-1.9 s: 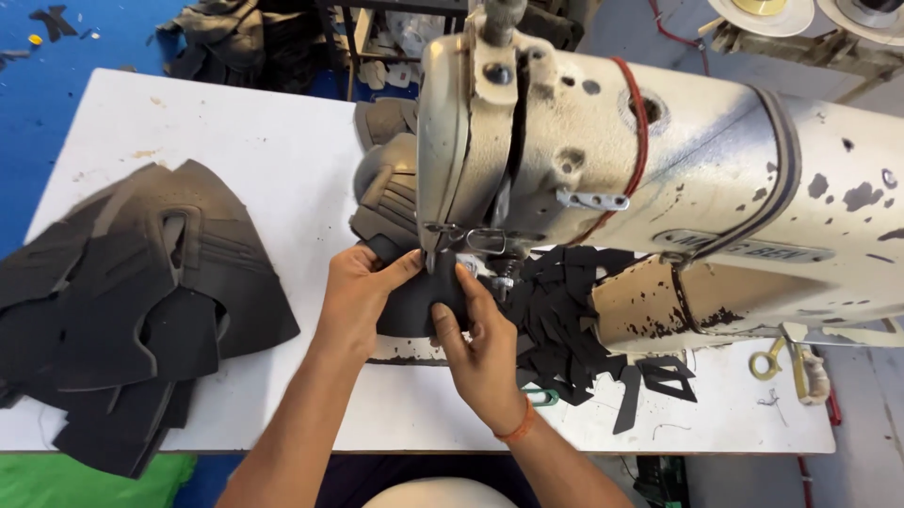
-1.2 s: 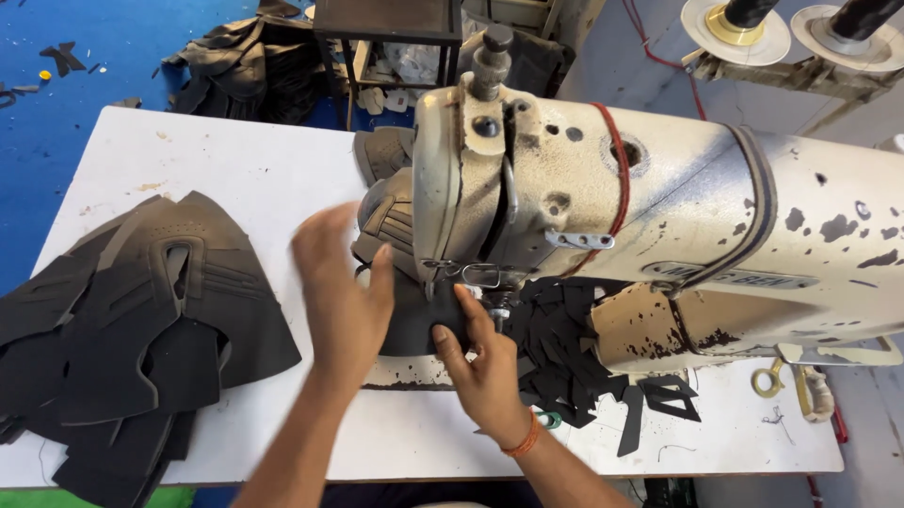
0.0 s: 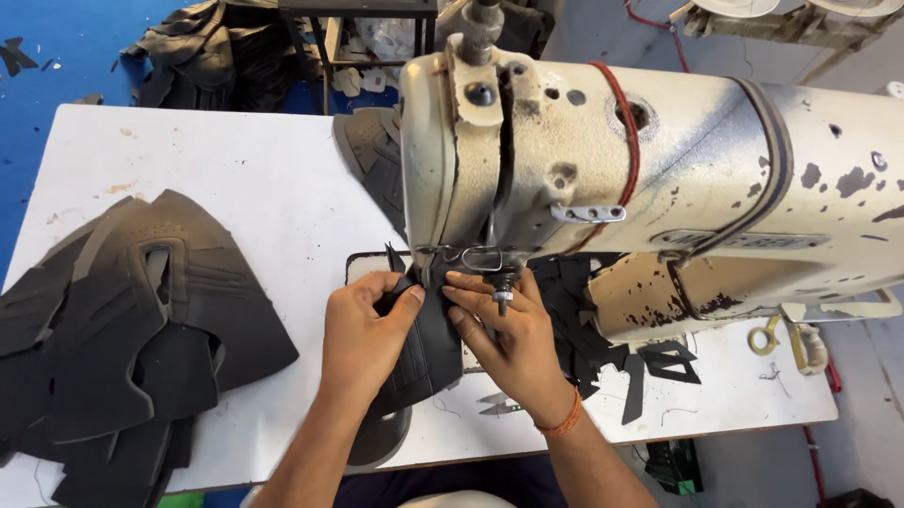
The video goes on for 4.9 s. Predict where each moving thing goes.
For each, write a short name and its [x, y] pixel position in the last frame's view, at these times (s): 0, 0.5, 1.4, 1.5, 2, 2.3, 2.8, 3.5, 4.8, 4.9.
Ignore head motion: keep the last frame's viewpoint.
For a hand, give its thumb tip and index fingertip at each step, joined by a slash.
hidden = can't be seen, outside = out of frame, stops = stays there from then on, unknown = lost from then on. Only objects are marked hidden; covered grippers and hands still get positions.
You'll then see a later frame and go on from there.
black shoe upper with grey edge: [414, 353] [406, 354] [401, 353] [401, 348] [402, 332] [399, 328] [389, 316] [365, 309] [386, 250] [387, 251]
left hand: [417, 289]/[417, 290] [410, 293]/[387, 264] [416, 295]/[404, 285] [416, 291]/[402, 283] [411, 274]/[400, 263] [415, 270]/[402, 259] [417, 254]/[413, 232] [424, 307]/[429, 315] [400, 379]/[393, 379] [390, 409]/[385, 408]
right hand: [454, 315]/[448, 292] [479, 323]/[485, 307] [452, 330]/[448, 319] [454, 329]/[448, 318] [450, 316]/[445, 307] [450, 315]/[445, 305] [450, 306]/[446, 292] [448, 311]/[450, 289] [435, 341]/[452, 280] [433, 344]/[458, 279]

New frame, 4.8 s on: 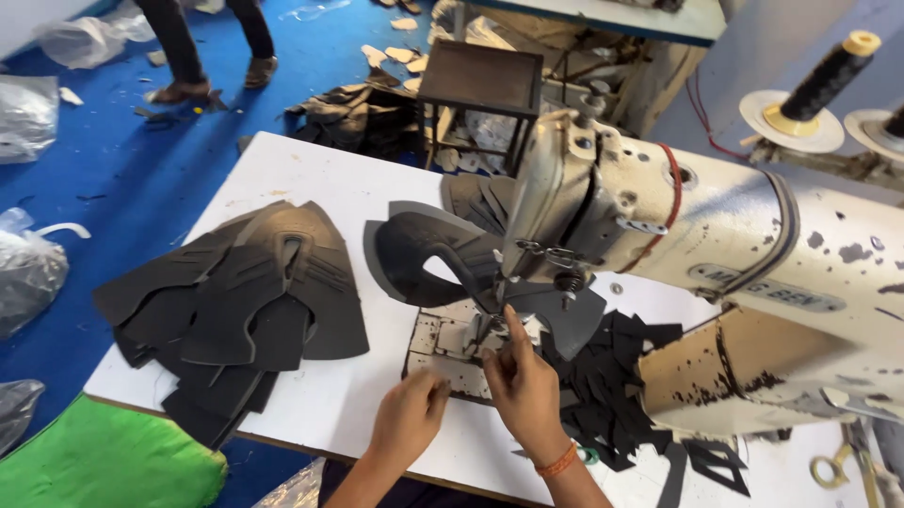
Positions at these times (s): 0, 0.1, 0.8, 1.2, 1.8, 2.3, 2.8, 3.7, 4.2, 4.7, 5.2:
black shoe upper with grey edge: [466, 265] [467, 266] [469, 259] [455, 278] [461, 262] [459, 245] [460, 243] [470, 258] stops
black shoe upper with grey edge: [282, 285] [282, 285] [282, 285] [282, 285] [282, 285] [282, 285] [282, 285] [278, 293] [279, 309] [443, 422] [480, 443]
sewing machine reverse lever: [873, 406] [873, 406] [873, 406] [873, 406] [873, 406] [873, 406] [860, 433] hidden hidden [891, 400] [891, 400]
left hand: [446, 389]/[440, 388] [433, 414]/[428, 412] [436, 407]/[429, 409] [454, 366]/[452, 365] [480, 287]/[483, 307] [481, 284]/[480, 298] [488, 279]/[486, 294] [410, 268]/[384, 245] [319, 310]/[298, 295] [375, 468]/[375, 455] [438, 476]/[443, 450]
right hand: [486, 354]/[511, 303] [483, 359]/[517, 303] [543, 311]/[553, 291] [511, 336]/[518, 299] [523, 352]/[513, 312] [541, 355]/[512, 309] [784, 414]/[836, 421] [521, 440]/[527, 426] [519, 442]/[527, 428] [468, 458]/[459, 435] [612, 329]/[613, 330]

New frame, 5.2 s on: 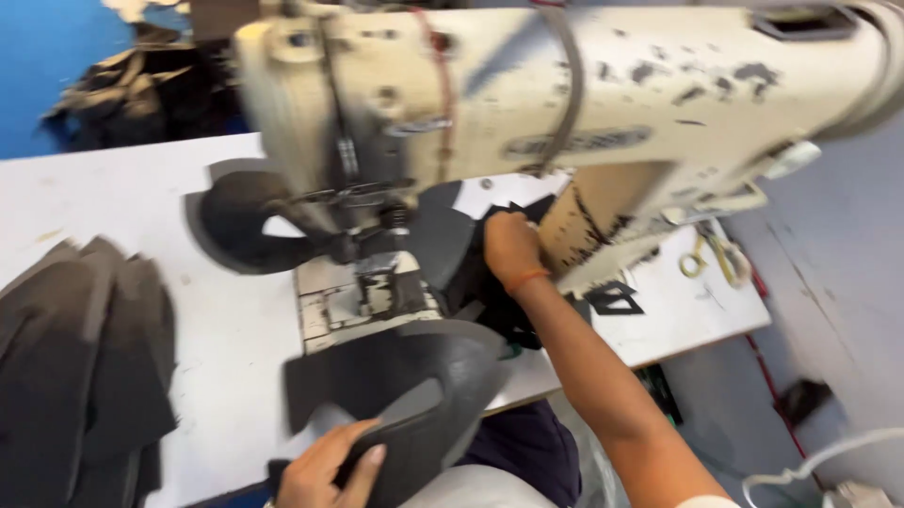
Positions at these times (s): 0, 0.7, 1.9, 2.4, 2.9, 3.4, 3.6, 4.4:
black shoe upper with grey edge: [403, 395] [442, 383] [442, 376] [434, 384] [446, 392] [459, 395] [459, 383] [371, 310]
small black fabric tab: hidden [590, 245] [431, 399] [438, 410] [441, 409] [452, 423] [451, 405] hidden
left hand: [373, 444]/[370, 418] [395, 403]/[392, 389] [421, 411]/[412, 388] [424, 438]/[426, 408] [439, 426]/[443, 415] [448, 444]/[442, 426] [446, 418]/[440, 411] [356, 272]/[361, 271]
right hand: [501, 232]/[503, 232] [587, 267]/[596, 259] [449, 420]/[449, 394] [454, 428]/[459, 407] [467, 416]/[459, 395] [472, 441]/[464, 393] [471, 419]/[475, 381] [392, 291]/[376, 262]

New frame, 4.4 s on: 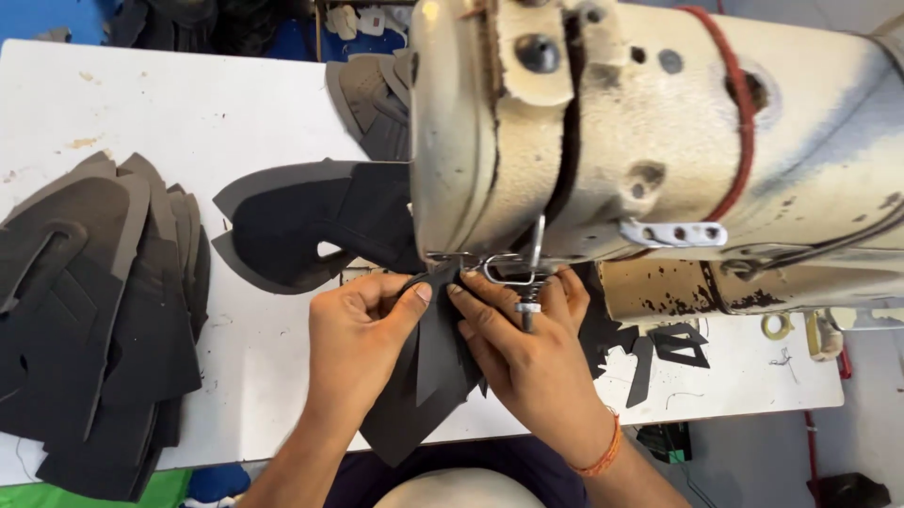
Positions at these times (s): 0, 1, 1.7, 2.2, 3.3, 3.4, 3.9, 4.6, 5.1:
black shoe upper with grey edge: [339, 219] [339, 219] [339, 219] [323, 258] [384, 234] stops
black shoe upper with grey edge: [438, 346] [438, 343] [454, 331] [437, 311] [442, 326] [438, 324] [441, 322] [412, 295] [408, 286]
sewing machine reverse lever: [864, 319] [864, 319] [879, 345] outside stops
left hand: [423, 288]/[427, 283] [423, 276]/[425, 278] [426, 284]/[428, 269] [419, 262]/[418, 248] [429, 290]/[413, 290] [426, 287]/[417, 284] [425, 299]/[420, 283] [420, 299]/[420, 262] [420, 269]/[422, 235]
right hand: [467, 327]/[455, 290] [469, 325]/[450, 292] [784, 336]/[843, 334] [504, 190]/[515, 189] [450, 347]/[460, 312] [443, 348]/[456, 313] [437, 340]/[457, 301] [452, 298]/[455, 269] [455, 274]/[456, 262]

